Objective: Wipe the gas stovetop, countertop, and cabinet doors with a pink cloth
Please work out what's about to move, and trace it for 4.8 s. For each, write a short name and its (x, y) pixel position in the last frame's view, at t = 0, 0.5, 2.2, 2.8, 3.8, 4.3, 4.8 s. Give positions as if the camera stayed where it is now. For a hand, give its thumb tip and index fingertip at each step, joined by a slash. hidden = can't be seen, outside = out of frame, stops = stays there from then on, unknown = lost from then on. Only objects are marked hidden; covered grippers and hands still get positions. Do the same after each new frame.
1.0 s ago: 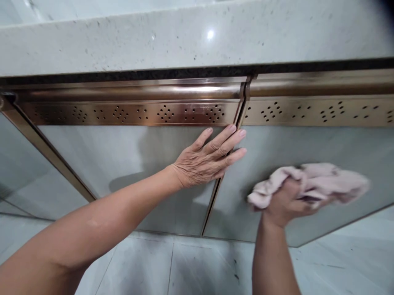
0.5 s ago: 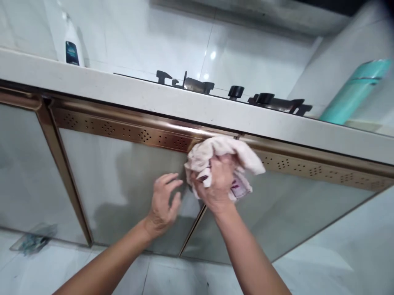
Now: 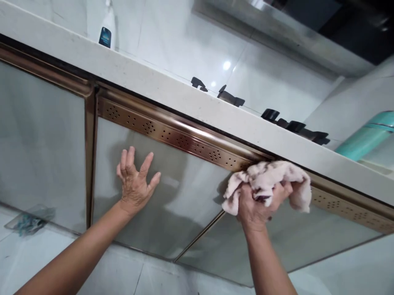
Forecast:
pink cloth with purple pattern: (268, 182) (155, 138) (300, 192) (221, 233) (280, 207) (302, 197) hidden
left hand: (158, 174)/(155, 156) (151, 172)/(140, 156) (180, 189)/(182, 165) (172, 188)/(178, 168) (181, 187)/(183, 166) (179, 190)/(183, 168) (181, 192)/(179, 176)
right hand: (245, 182)/(261, 178) (147, 154)/(146, 135) (271, 188)/(290, 184) (234, 221)/(235, 193) unknown

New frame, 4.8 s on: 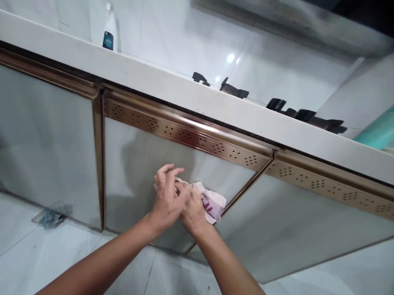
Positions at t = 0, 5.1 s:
left hand: (185, 185)/(182, 170) (197, 196)/(176, 173)

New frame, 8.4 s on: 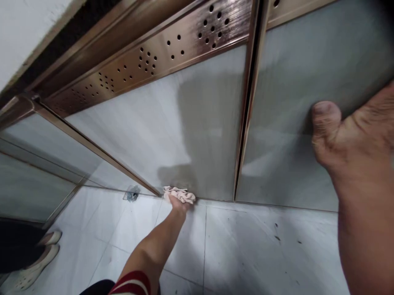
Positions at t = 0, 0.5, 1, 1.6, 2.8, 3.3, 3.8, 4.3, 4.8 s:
pink cloth with purple pattern: (179, 195) (197, 200) (238, 213) (214, 173) (240, 138) (344, 39) hidden (287, 172) hidden

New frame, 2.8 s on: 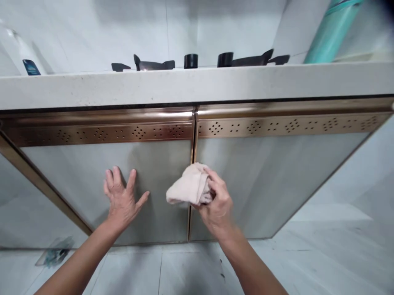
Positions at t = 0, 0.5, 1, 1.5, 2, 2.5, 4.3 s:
pink cloth with purple pattern: (192, 186) (226, 150) (320, 159) (220, 210) (335, 165) hidden (277, 214)
left hand: (145, 190)/(136, 171) (143, 190)/(133, 169) (149, 191)/(137, 172) (145, 192)/(136, 172) (151, 194)/(136, 170) (152, 194)/(135, 170) (154, 199)/(137, 170)
right hand: (196, 195)/(204, 182) (223, 161)/(234, 150) (290, 163)/(320, 162) (229, 220)/(232, 202) (309, 175)/(349, 166) unknown

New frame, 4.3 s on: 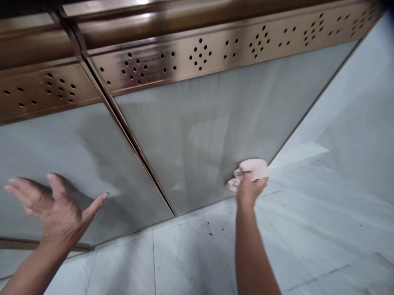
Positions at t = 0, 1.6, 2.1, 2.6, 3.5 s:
pink cloth with purple pattern: (249, 173) hidden (159, 197) (139, 142) (113, 262)
left hand: (108, 199)/(52, 175) (112, 197)/(57, 173) (106, 197)/(64, 176) (86, 201)/(64, 179) (106, 237)/(125, 213)

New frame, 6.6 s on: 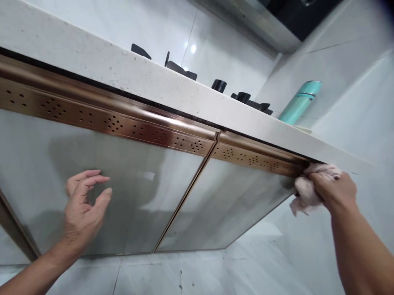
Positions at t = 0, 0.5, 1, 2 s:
pink cloth with purple pattern: hidden (237, 164) (74, 129) (164, 141)
left hand: (111, 188)/(110, 182) (107, 188)/(107, 183) (29, 178)/(23, 167) (41, 182)/(33, 172)

